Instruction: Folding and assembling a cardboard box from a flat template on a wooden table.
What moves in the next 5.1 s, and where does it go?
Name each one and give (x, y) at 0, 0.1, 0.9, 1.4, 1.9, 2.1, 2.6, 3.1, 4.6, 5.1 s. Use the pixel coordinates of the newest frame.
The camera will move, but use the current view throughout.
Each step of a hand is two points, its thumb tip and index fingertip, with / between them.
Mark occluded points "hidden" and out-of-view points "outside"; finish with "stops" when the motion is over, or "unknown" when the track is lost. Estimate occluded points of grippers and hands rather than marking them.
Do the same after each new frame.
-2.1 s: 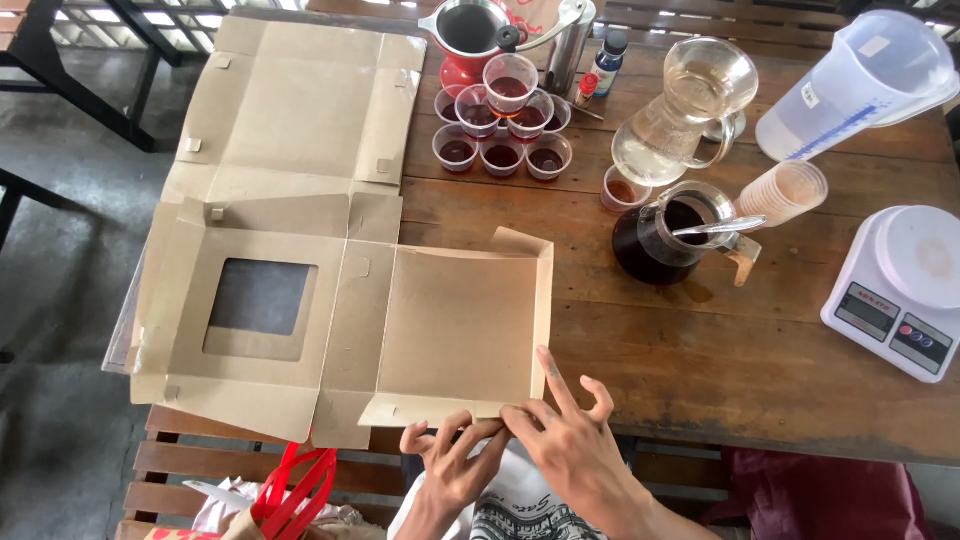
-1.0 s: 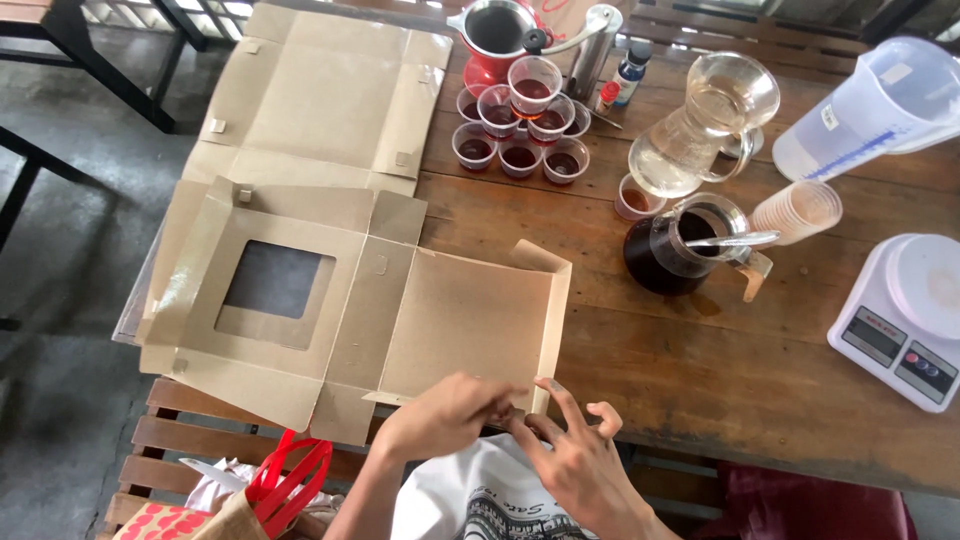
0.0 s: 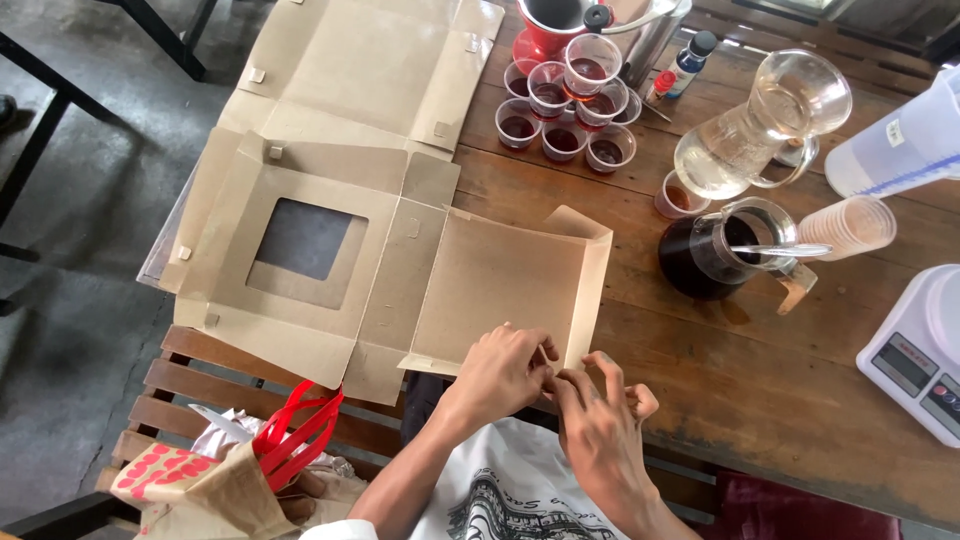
brown cardboard box template with window lid: (401, 293) (400, 293) (402, 291) (405, 291) (420, 295) (432, 296) (425, 300) (432, 295) stops
left hand: (540, 367)/(550, 361) (542, 365)/(550, 361) (541, 363)/(537, 372) (547, 370)/(544, 370) (606, 413)/(611, 398) (618, 413)/(627, 395) (571, 323)/(584, 304) (564, 225)/(583, 217) (564, 240)/(573, 246) (570, 249)/(575, 254)
right hand: (575, 391)/(554, 387) (574, 387)/(555, 393) (546, 402)/(545, 382) (592, 236)/(590, 217) (611, 227)/(603, 225) (618, 225)/(608, 222) (617, 230)/(608, 225) (621, 223)/(606, 225) (621, 222)/(603, 219) (619, 249)/(607, 241)

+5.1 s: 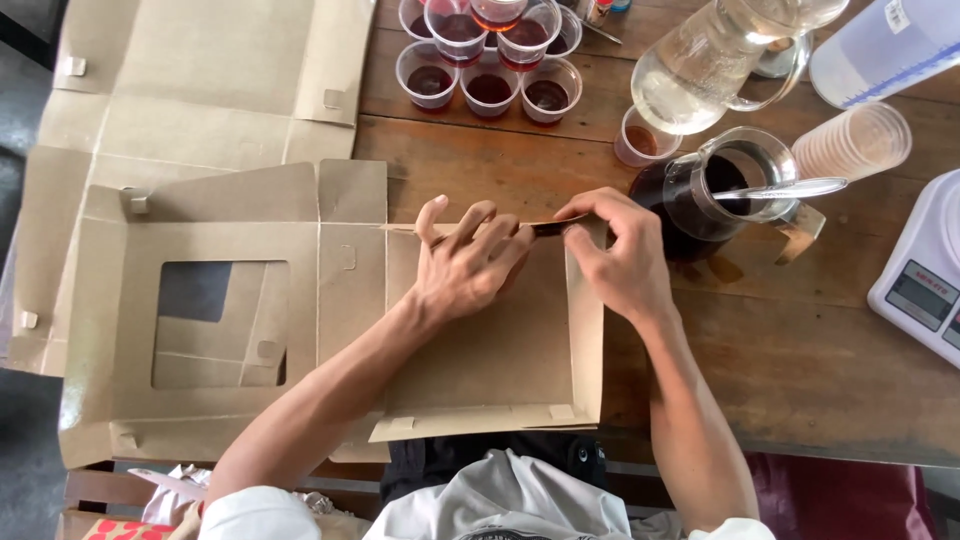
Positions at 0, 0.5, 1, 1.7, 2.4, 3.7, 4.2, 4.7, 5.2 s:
brown cardboard box template with window lid: (351, 324) (347, 338) (346, 336) (344, 331) (347, 327) (359, 303) (362, 306) stops
left hand: (513, 234)/(520, 238) (508, 221)/(514, 221) (502, 208)/(511, 204) (503, 230)/(518, 218) (506, 214)/(504, 210) (554, 226)/(534, 226) (561, 228)/(548, 227) (563, 228)/(547, 235) (571, 229)/(546, 240)
right hand: (573, 224)/(557, 216) (627, 216)/(601, 220) (611, 214)/(591, 210) (554, 194)/(538, 190) (530, 175)/(519, 184) (563, 209)/(547, 201) (564, 208)/(560, 208) (560, 218)/(552, 225) (564, 219)/(566, 215)

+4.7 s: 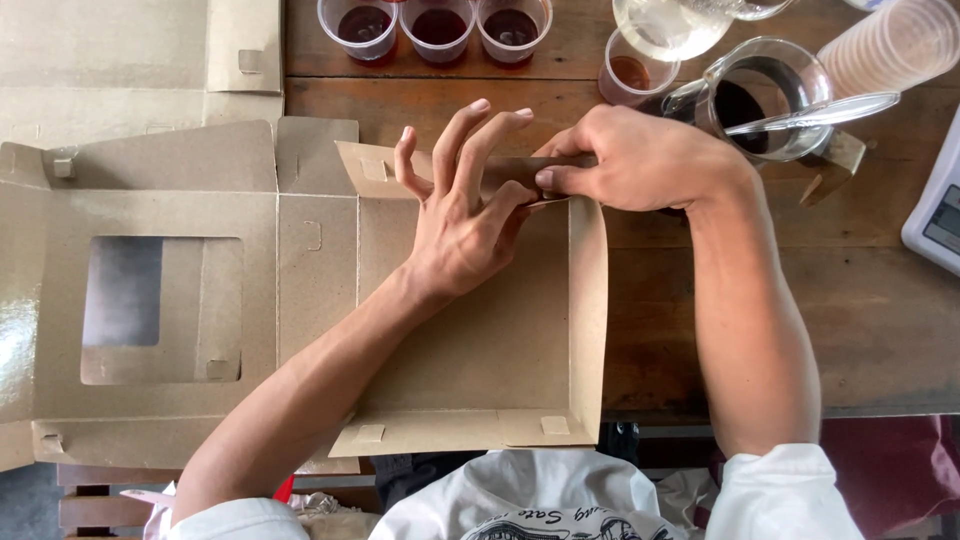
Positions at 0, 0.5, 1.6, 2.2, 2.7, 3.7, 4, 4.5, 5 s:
left hand: (543, 190)/(525, 200) (553, 191)/(524, 207) (538, 216)/(550, 213) (540, 206)/(539, 197) (538, 198)/(541, 189) (539, 208)/(541, 193) (547, 200)/(538, 189) (560, 211)/(537, 192) (539, 204)/(538, 205)
right hand: (536, 179)/(529, 189) (542, 180)/(545, 174) (551, 163)/(545, 167) (545, 179)/(519, 163) (544, 173)/(528, 156) (548, 191)/(531, 157) (548, 184)/(537, 167) (552, 186)/(538, 176) (555, 189)/(544, 174)

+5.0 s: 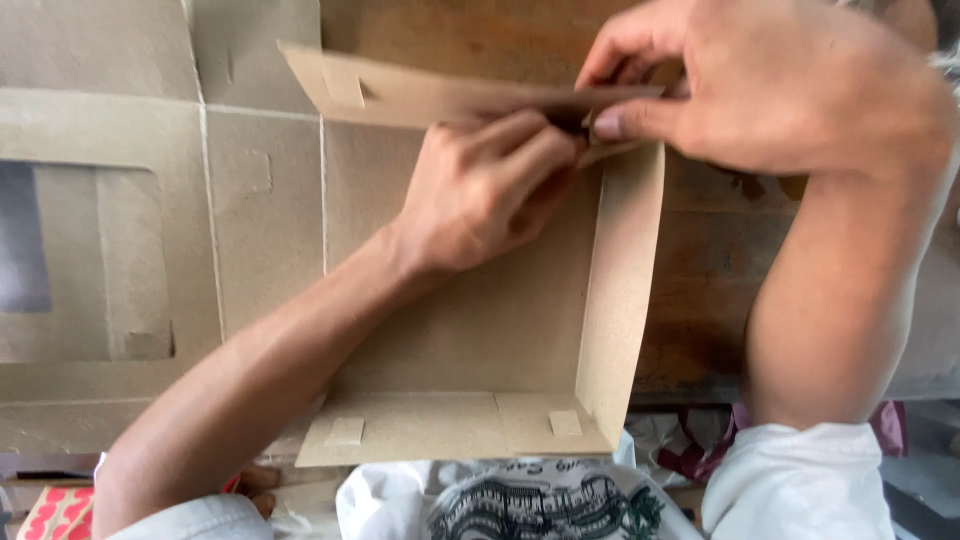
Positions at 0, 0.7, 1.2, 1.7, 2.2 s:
brown cardboard box template with window lid: (270, 255) (261, 243) (268, 253) (213, 329) (150, 402)
left hand: (573, 154)/(571, 156) (568, 146)/(566, 163) (569, 170)/(582, 160) (543, 157)/(549, 117) (142, 190)/(132, 113)
right hand: (596, 135)/(580, 110) (624, 147)/(601, 118) (606, 160)/(591, 130) (564, 169)/(541, 98) (496, 155)/(488, 81)

